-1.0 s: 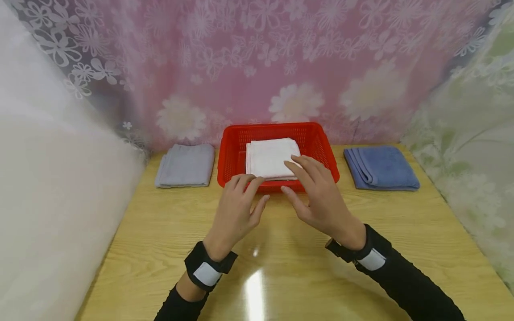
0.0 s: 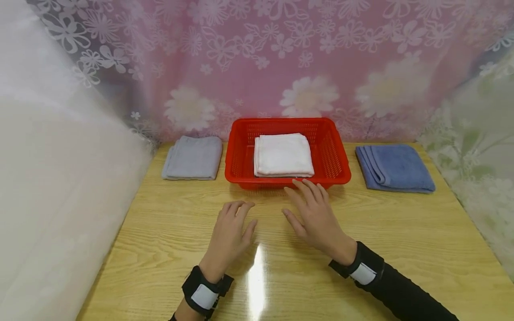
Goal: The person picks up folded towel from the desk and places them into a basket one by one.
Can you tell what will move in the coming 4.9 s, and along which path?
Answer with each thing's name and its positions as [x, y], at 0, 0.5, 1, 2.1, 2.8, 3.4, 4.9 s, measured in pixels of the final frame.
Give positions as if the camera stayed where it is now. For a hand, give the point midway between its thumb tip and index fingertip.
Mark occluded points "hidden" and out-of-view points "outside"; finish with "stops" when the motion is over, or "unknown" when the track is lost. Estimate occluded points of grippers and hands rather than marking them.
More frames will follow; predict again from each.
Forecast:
left hand: [259, 212] [232, 199] [219, 188] [204, 163] [205, 162] [205, 163] [203, 172]
right hand: [289, 200] [304, 179] [315, 171] [319, 171] [319, 178] stops

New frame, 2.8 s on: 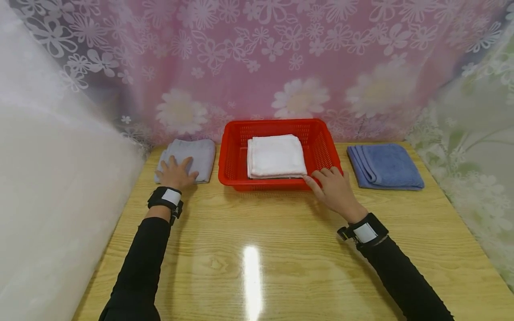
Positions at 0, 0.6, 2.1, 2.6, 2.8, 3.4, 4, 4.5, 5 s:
folded light grey towel: [187, 160] [187, 161] [185, 170] [184, 177] [184, 178] [184, 183] [184, 190] [185, 196] [187, 203]
left hand: [198, 165] [198, 165] [196, 175] [196, 181] [196, 183] [195, 187] [197, 192] [199, 199] [201, 204]

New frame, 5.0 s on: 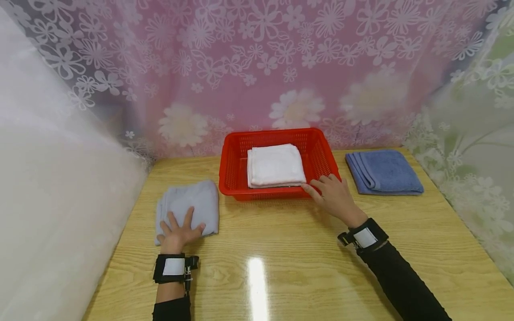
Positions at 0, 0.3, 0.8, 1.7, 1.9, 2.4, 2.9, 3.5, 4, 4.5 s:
folded light grey towel: [188, 211] [189, 214] [191, 218] [194, 224] [195, 224] [197, 228] [200, 231] [204, 235] [207, 236] [209, 239]
left hand: [202, 214] [203, 218] [205, 222] [209, 229] [210, 230] [211, 234] [214, 237] [219, 242] stops

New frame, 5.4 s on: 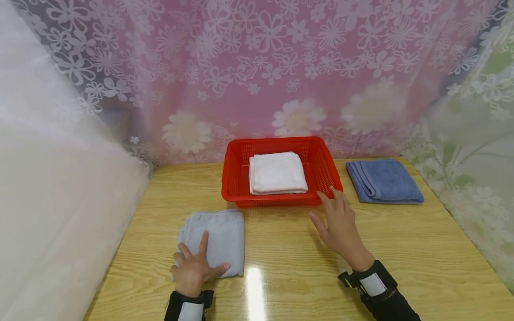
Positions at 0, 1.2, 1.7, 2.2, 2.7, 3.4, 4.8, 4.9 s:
folded light grey towel: [212, 244] [221, 248] [229, 249] [237, 252] [244, 253] [258, 256] [271, 260] [272, 260]
left hand: [220, 249] [230, 253] [237, 255] [246, 256] [250, 253] [256, 252] [261, 252] [261, 252]
right hand: [318, 204] [314, 218] [312, 220] [309, 224] [306, 226] [305, 230] [300, 234] [300, 234]

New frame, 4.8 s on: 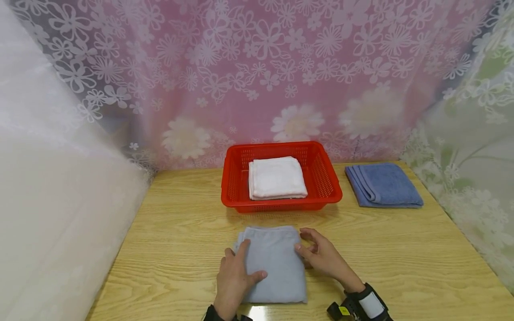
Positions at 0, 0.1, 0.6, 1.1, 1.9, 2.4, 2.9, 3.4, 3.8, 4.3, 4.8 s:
folded light grey towel: [271, 265] [272, 265] [273, 264] [274, 264] [279, 267] [280, 267] [281, 267] [281, 266] [282, 263] [284, 260] [285, 256]
left hand: [261, 257] [261, 257] [257, 251] [256, 248] [264, 252] [264, 249] [265, 248] [266, 248] [265, 245] [265, 242] [265, 237]
right hand: [300, 238] [300, 238] [299, 238] [298, 242] [295, 243] [299, 238] [300, 235] [300, 233] [302, 230] [304, 227] [307, 223]

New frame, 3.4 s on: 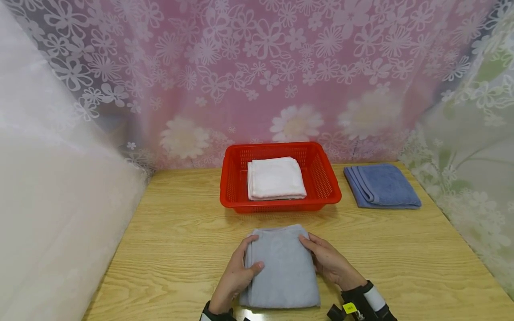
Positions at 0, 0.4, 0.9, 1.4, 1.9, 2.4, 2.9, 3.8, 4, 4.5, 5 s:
folded light grey towel: [280, 267] [281, 264] [284, 261] [284, 257] [286, 255] [288, 251] [287, 247] [287, 238] [287, 236] [286, 225] [284, 216]
left hand: [265, 249] [265, 246] [265, 243] [265, 238] [265, 235] [267, 230] [265, 228] [265, 220] [264, 218] [264, 208] [262, 199]
right hand: [300, 234] [301, 230] [304, 228] [306, 223] [308, 221] [311, 216] [309, 213] [311, 206] [311, 203] [312, 194] [309, 187]

